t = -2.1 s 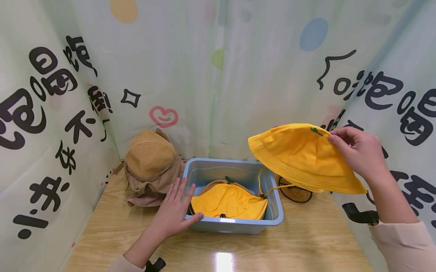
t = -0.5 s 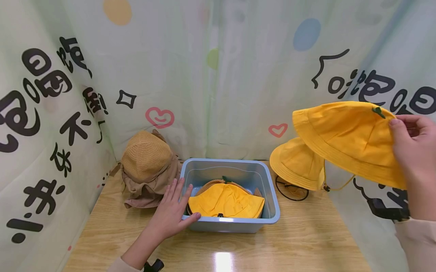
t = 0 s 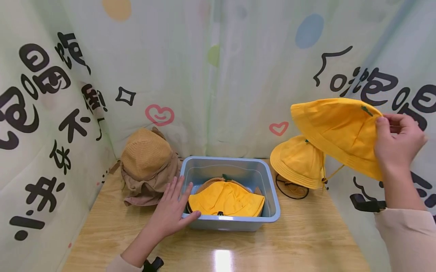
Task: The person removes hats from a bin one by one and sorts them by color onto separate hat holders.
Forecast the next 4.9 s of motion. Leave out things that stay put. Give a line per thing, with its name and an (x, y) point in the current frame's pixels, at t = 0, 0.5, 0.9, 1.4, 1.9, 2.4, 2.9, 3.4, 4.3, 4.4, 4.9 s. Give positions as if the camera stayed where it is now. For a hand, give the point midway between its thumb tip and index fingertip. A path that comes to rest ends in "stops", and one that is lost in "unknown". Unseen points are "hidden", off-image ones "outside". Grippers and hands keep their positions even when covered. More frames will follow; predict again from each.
yellow bucket hat with green sprout: (343, 134) (333, 136) (321, 145) (314, 147) (309, 151) (304, 155) (302, 158) (300, 158) (300, 156) stops
right hand: (385, 115) (373, 115) (355, 125) (346, 129) (337, 134) (329, 145) (325, 148) (322, 146) (316, 150) (316, 153) (312, 159)

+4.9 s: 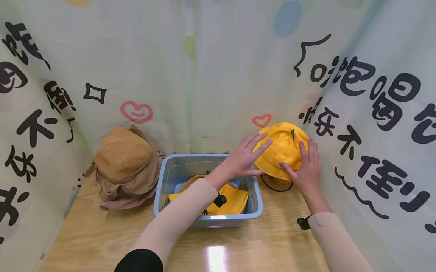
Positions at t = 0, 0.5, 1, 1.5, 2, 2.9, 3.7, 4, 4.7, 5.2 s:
left hand: (273, 157) (283, 157) (287, 156) (284, 156) (287, 149) (285, 152) (291, 152) (289, 154) (265, 152) (237, 151)
right hand: (294, 153) (297, 154) (296, 154) (291, 156) (294, 153) (293, 153) (295, 156) (292, 158) (291, 156) (275, 154)

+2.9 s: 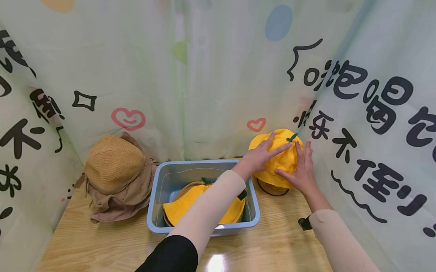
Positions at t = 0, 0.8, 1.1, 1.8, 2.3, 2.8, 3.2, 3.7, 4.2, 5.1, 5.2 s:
left hand: (281, 156) (287, 156) (285, 158) (261, 156) (232, 156) (208, 165) (190, 178) (178, 195) (175, 204) stops
right hand: (289, 157) (291, 160) (288, 162) (287, 160) (271, 158) (253, 159) (240, 164) (225, 172) (213, 183) stops

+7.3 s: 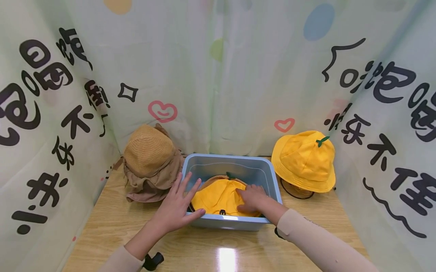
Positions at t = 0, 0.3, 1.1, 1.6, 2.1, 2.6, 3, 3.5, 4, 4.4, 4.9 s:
yellow bucket hat with green sprout: (225, 198) (226, 198) (226, 198) (226, 197) (227, 197) (230, 195) (231, 184) (236, 176) (243, 170) (249, 164) (261, 162)
right hand: (242, 198) (241, 199) (241, 197) (237, 187) (237, 181) (240, 176) (242, 168) (249, 157) (258, 150) (265, 145) (274, 141)

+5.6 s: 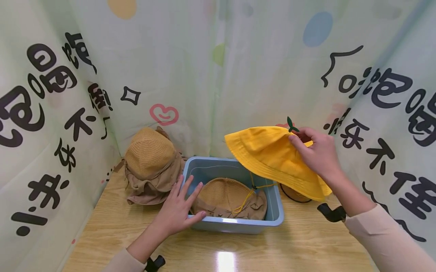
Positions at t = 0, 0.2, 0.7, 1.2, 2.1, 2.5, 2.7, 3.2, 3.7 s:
yellow bucket hat with green sprout: (278, 159) (282, 157) (294, 155) (309, 153) (338, 148) (350, 150) (358, 149) (369, 141) (353, 144)
right hand: (295, 137) (301, 134) (317, 132) (333, 127) (367, 121) (380, 120) (388, 120) (409, 113) (386, 121)

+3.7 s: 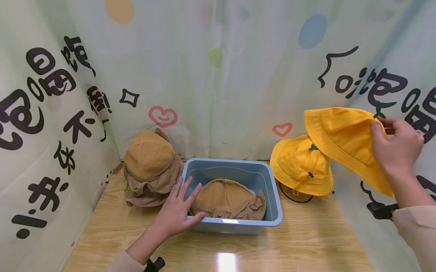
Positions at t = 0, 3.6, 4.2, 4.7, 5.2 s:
yellow bucket hat with green sprout: (349, 144) (309, 152) (312, 155) (309, 154) hidden
right hand: (382, 121) (313, 146) (334, 136) (327, 134) unknown

